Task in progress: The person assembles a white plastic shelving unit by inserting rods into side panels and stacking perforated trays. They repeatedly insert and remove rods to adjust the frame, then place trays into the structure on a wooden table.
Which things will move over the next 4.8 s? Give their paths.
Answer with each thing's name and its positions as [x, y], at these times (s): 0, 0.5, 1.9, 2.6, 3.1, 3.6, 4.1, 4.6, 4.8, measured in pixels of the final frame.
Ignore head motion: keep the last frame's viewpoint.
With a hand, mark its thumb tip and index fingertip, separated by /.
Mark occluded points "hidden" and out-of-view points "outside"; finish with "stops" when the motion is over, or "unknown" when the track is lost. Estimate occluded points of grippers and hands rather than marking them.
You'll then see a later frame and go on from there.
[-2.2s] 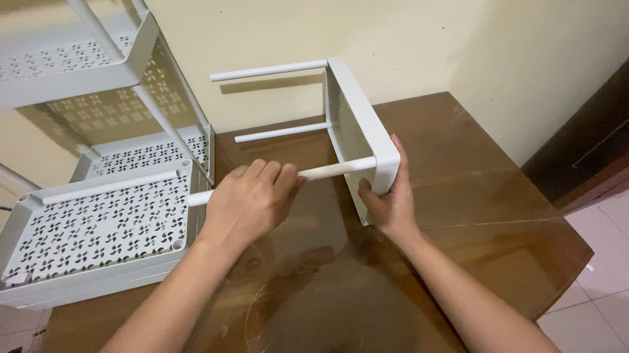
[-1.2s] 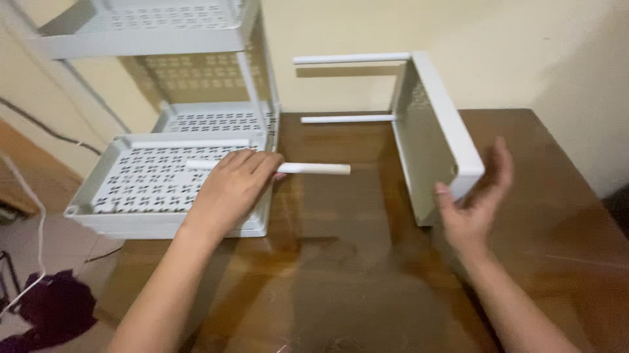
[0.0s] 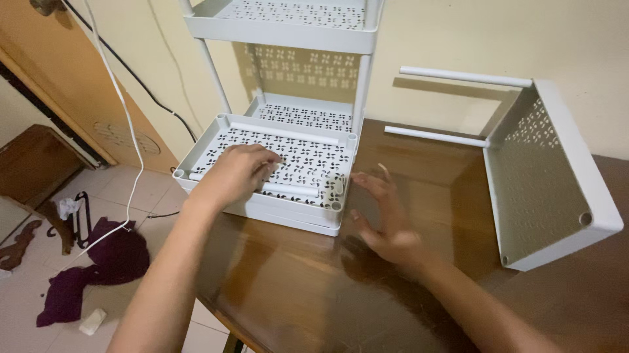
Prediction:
white perforated plastic tray: [545, 176] [545, 176] outside outside outside outside outside outside outside
white plastic rod: [465, 76] [465, 76] [439, 98] [451, 118] [501, 121] [505, 120] [503, 132] [511, 124] [518, 131]
left hand: [275, 167]/[278, 161] [365, 186]/[372, 175] [532, 95]/[554, 80] [558, 134]/[558, 115] [572, 124]/[616, 104] [610, 161]/[611, 110] [588, 162]/[570, 123] [567, 141]/[580, 115] [575, 139]/[614, 125]
right hand: [353, 213]/[359, 180] [541, 158]/[546, 143] [497, 234]/[570, 204] [607, 168]/outside outside outside outside outside outside

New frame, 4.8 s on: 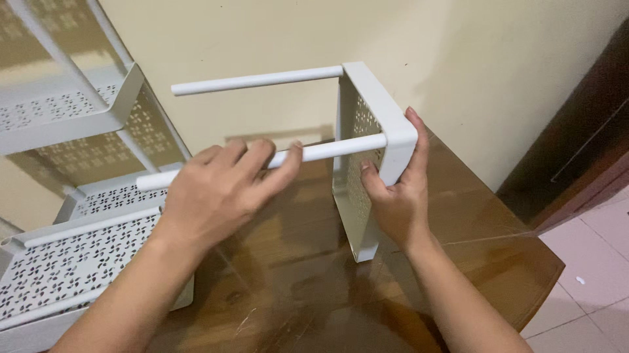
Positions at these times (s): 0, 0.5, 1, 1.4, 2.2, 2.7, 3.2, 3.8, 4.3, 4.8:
white perforated plastic tray: [371, 159] [371, 160] [369, 161] [329, 163] [235, 179] [290, 158] [321, 177] stops
white plastic rod: [261, 162] [266, 168] [235, 176] [105, 243] [67, 284] stops
white plastic rod: [258, 80] [258, 80] [258, 80] [258, 80] [258, 80] [258, 80] [210, 145] [240, 185] [258, 216] [257, 221]
left hand: [280, 161]/[297, 142] [270, 167]/[289, 146] [250, 182]/[246, 163] [114, 255]/[121, 230] [57, 279]/[61, 261] [162, 182]/[136, 153] [248, 143]/[234, 121] [258, 181]/[279, 156] [278, 218]/[294, 197] [301, 223]/[291, 220]
right hand: [370, 166]/[411, 113] [369, 167]/[410, 112] [373, 170]/[416, 120] [350, 181]/[396, 158] [255, 199]/[279, 165] [298, 207]/[332, 193] [343, 275]/[362, 221] [321, 200]/[349, 140] [332, 209]/[347, 171] [333, 212]/[346, 175]

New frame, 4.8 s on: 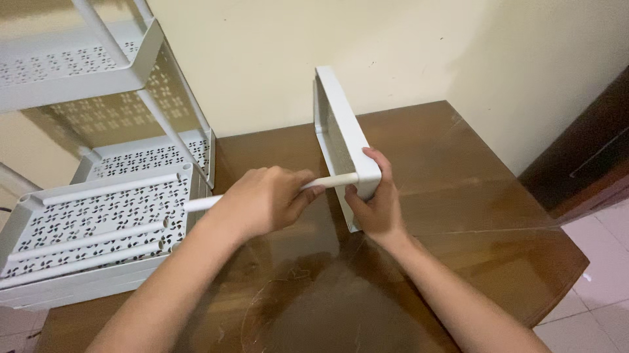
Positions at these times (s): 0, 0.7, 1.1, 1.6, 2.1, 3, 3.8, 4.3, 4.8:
white perforated plastic tray: [344, 145] [345, 143] [347, 145] [350, 142] [350, 144] [348, 143] [350, 144] [352, 148] [313, 159]
white plastic rod: [271, 192] [271, 188] [271, 190] [275, 186] [276, 190] [272, 191] [277, 191] [231, 191] [105, 235]
left hand: [319, 195]/[309, 192] [313, 186]/[290, 176] [310, 182]/[290, 194] [301, 187]/[313, 168] [299, 192]/[308, 174] [309, 180]/[288, 191] [309, 194]/[299, 181] [246, 205]/[242, 186] [117, 245]/[119, 230]
right hand: [351, 186]/[368, 148] [348, 184]/[369, 147] [347, 188]/[368, 150] [354, 185]/[373, 147] [353, 186]/[371, 147] [350, 184]/[372, 146] [355, 185]/[374, 145] [360, 182]/[382, 146] [346, 194]/[363, 156]

